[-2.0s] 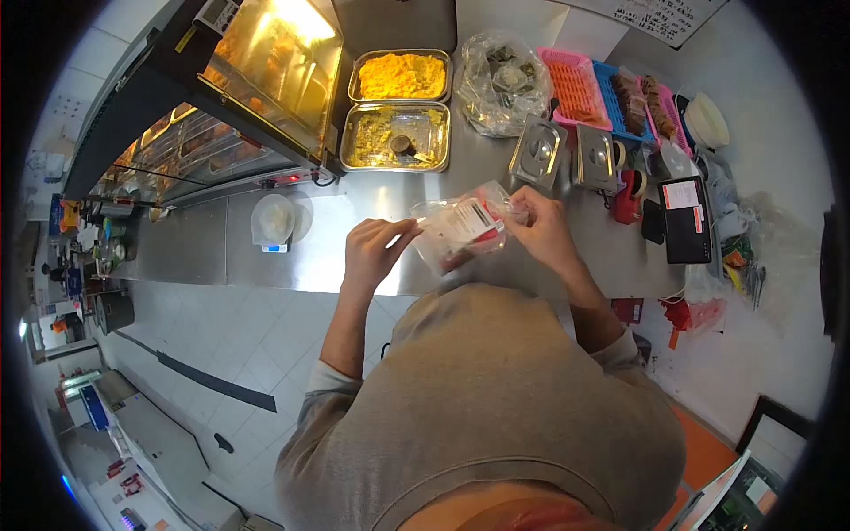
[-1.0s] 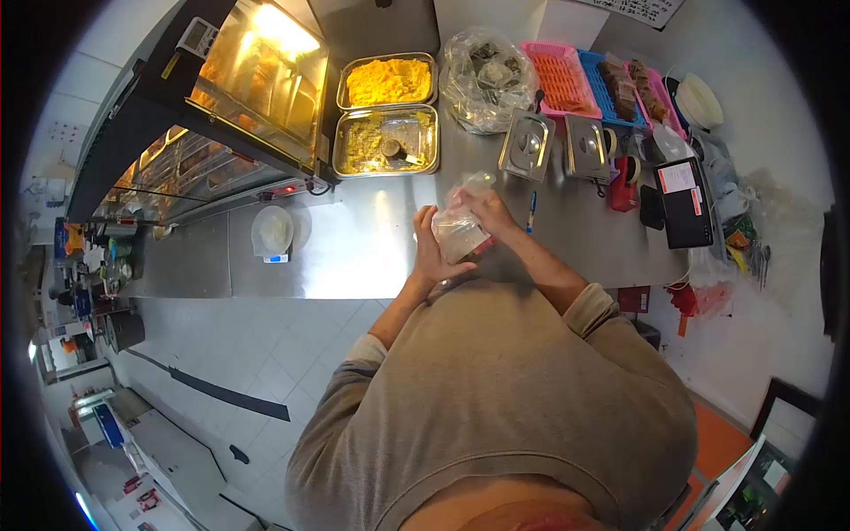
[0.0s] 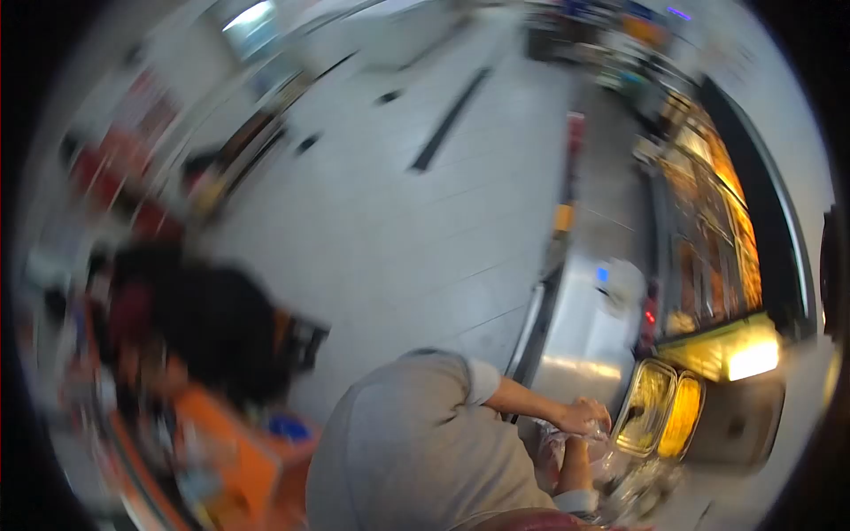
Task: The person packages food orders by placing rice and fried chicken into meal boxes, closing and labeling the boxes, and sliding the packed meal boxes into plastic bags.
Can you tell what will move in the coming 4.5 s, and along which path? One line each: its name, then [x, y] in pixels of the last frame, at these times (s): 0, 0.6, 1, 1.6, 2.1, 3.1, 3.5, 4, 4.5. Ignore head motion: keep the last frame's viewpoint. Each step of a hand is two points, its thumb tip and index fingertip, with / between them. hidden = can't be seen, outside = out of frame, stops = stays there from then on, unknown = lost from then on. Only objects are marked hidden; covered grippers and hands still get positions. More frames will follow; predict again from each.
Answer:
red meal box in clear plastic bag: [574, 454] [509, 455] [268, 490] [213, 502] [228, 485] [242, 461] [246, 457] [254, 525] outside
left hand: [600, 435]/[606, 430] [522, 460]/[535, 462] [238, 469]/[256, 461] [205, 521]/[206, 511] [254, 494]/[246, 495] [243, 476]/[239, 477] [230, 469]/[230, 475] outside outside
right hand: [573, 443]/[584, 429] [532, 461]/[537, 445] [374, 488]/[379, 481] [206, 469]/[206, 466] [227, 473]/[203, 463] [236, 497]/[231, 497] [266, 494]/[260, 499] [265, 500]/[245, 511] outside

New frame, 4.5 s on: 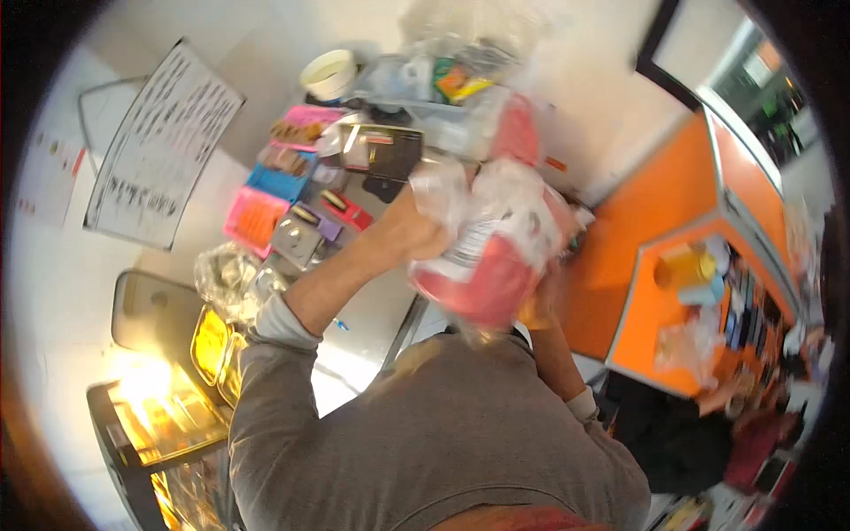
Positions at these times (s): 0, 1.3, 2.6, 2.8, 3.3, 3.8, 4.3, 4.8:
red meal box in clear plastic bag: [489, 252] [334, 253] [338, 280] [338, 280] [333, 273] [330, 277] [323, 285] [327, 284]
left hand: [458, 221]/[468, 203] [343, 267]/[347, 277] [342, 294]/[340, 285] [343, 296]/[343, 292] [341, 299]/[339, 286] [340, 290]/[339, 289] [339, 287]/[345, 282] [342, 287]/[348, 284]
right hand: [530, 279]/[506, 247] [334, 188]/[331, 190] [343, 258]/[345, 257] [332, 189]/[337, 186] [315, 181]/[318, 182] [347, 277]/[342, 276] [350, 285]/[344, 282] [349, 281]/[349, 266]

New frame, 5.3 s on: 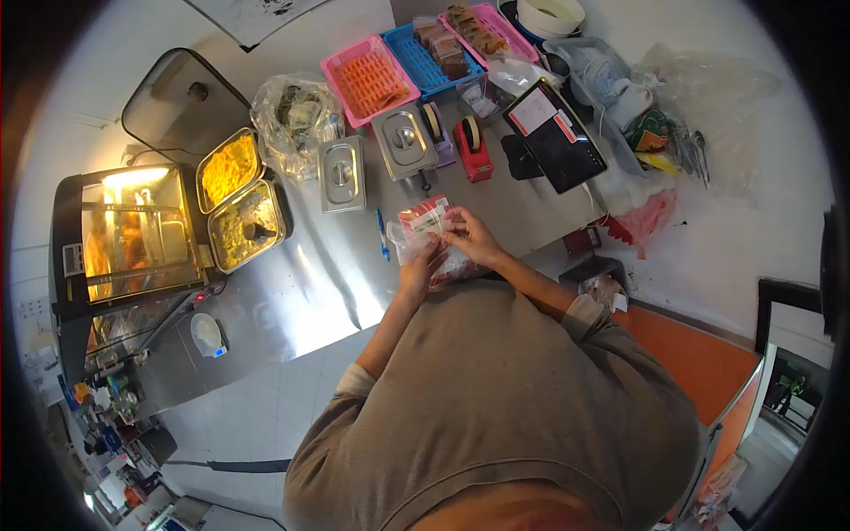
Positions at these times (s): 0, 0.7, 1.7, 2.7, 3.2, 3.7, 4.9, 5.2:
red meal box in clear plastic bag: [429, 236] [439, 234] [435, 246] [448, 231] [448, 231] [448, 231] [455, 245] [456, 246]
left hand: [433, 240]/[436, 235] [438, 256]/[421, 249] [427, 270]/[423, 255] [442, 298]/[435, 304] [529, 184]/[521, 150] [517, 159]/[513, 124] [463, 252]/[449, 227] [470, 249]/[458, 217]
right hand: [443, 235]/[445, 218] [510, 158]/[523, 126] [512, 231]/[520, 212] [527, 267]/[525, 263] [594, 323]/[594, 315] [568, 367]/[566, 364] [556, 351]/[557, 349] [541, 333]/[541, 329]

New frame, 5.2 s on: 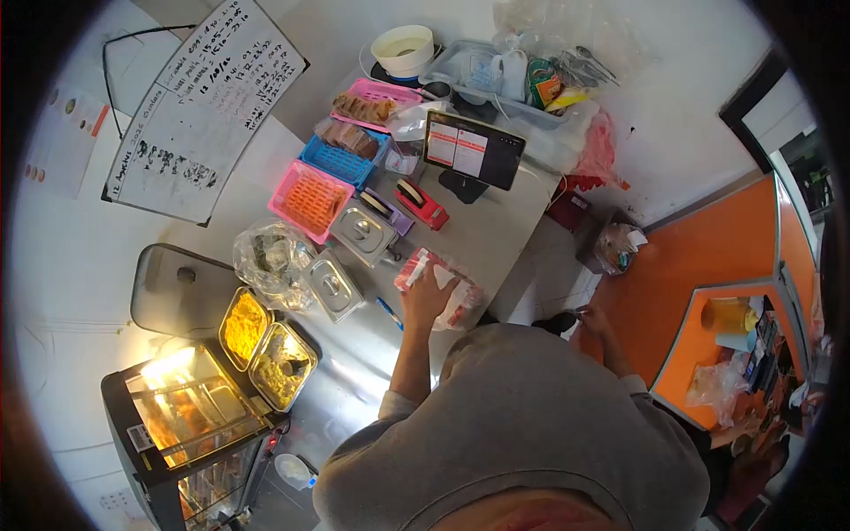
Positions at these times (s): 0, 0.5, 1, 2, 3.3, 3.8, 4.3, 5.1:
left hand: [456, 283]/[432, 264] [443, 200]/[438, 169] [448, 190]/[437, 161] [455, 181]/[436, 153] [491, 174]/[477, 167] [655, 267]/[657, 241] [746, 230]/[750, 220] [795, 236]/[796, 228]
right hand: [576, 313]/[575, 310] [576, 346]/[576, 350] [583, 390]/[583, 388] [587, 371]/[583, 371] [614, 326]/[614, 325] [787, 284]/[790, 284] [785, 278]/[786, 276] [800, 248]/[805, 254]

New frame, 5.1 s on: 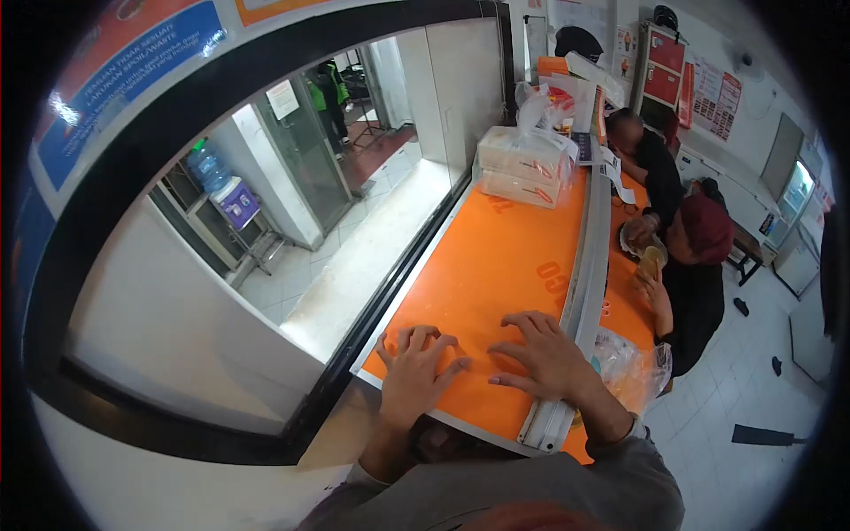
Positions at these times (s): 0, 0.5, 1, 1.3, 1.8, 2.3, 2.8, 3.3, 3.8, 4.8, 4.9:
white printed paper receipt: hidden hidden hidden hidden hidden hidden hidden [362, 181] [317, 275] hidden outside
left hand: [468, 366]/[448, 342] [469, 367]/[451, 342] [463, 364]/[446, 333] [465, 363]/[449, 333] [463, 366]/[441, 336] [465, 368]/[450, 334] [471, 364]/[452, 332] [467, 356]/[442, 328] [450, 502]/[371, 473] unknown
right hand: [497, 380]/[502, 344] [475, 248]/[484, 237] [390, 168]/[392, 171] [384, 194]/[392, 185] [376, 210]/[389, 193] [380, 207]/[389, 190] [399, 175]/[400, 178] [359, 193]/[379, 173] [303, 323]/[269, 298] outside outside

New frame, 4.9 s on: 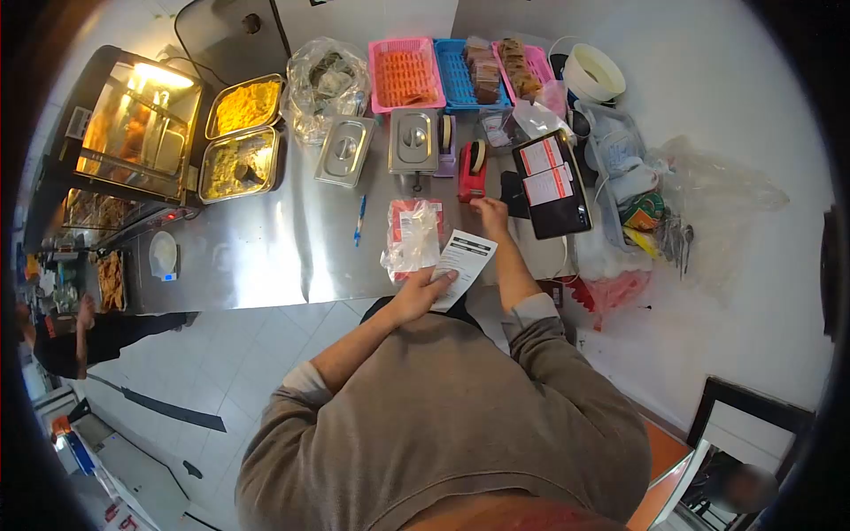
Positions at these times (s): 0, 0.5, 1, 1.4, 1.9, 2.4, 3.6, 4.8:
red meal box in clear plastic bag: [413, 238] [413, 238] [413, 238] [409, 236] [408, 238] [413, 243] [420, 235] [704, 497]
white printed paper receipt: [461, 265] [459, 244] [440, 243] [440, 244] [442, 249] [442, 243] [441, 244] hidden
left hand: [453, 273]/[460, 275] [459, 241]/[459, 245] [443, 243]/[439, 245] [441, 241]/[438, 245] [437, 245]/[437, 250] [432, 277]/[437, 279] [433, 301]/[430, 288] [525, 447]/[545, 426]
right hand: [472, 201]/[472, 201] [468, 203]/[461, 199] [455, 193]/[449, 199] [441, 201]/[439, 195] [432, 198]/[436, 187] [476, 181]/[476, 187] [433, 281]/[432, 285] [712, 515]/[715, 517]

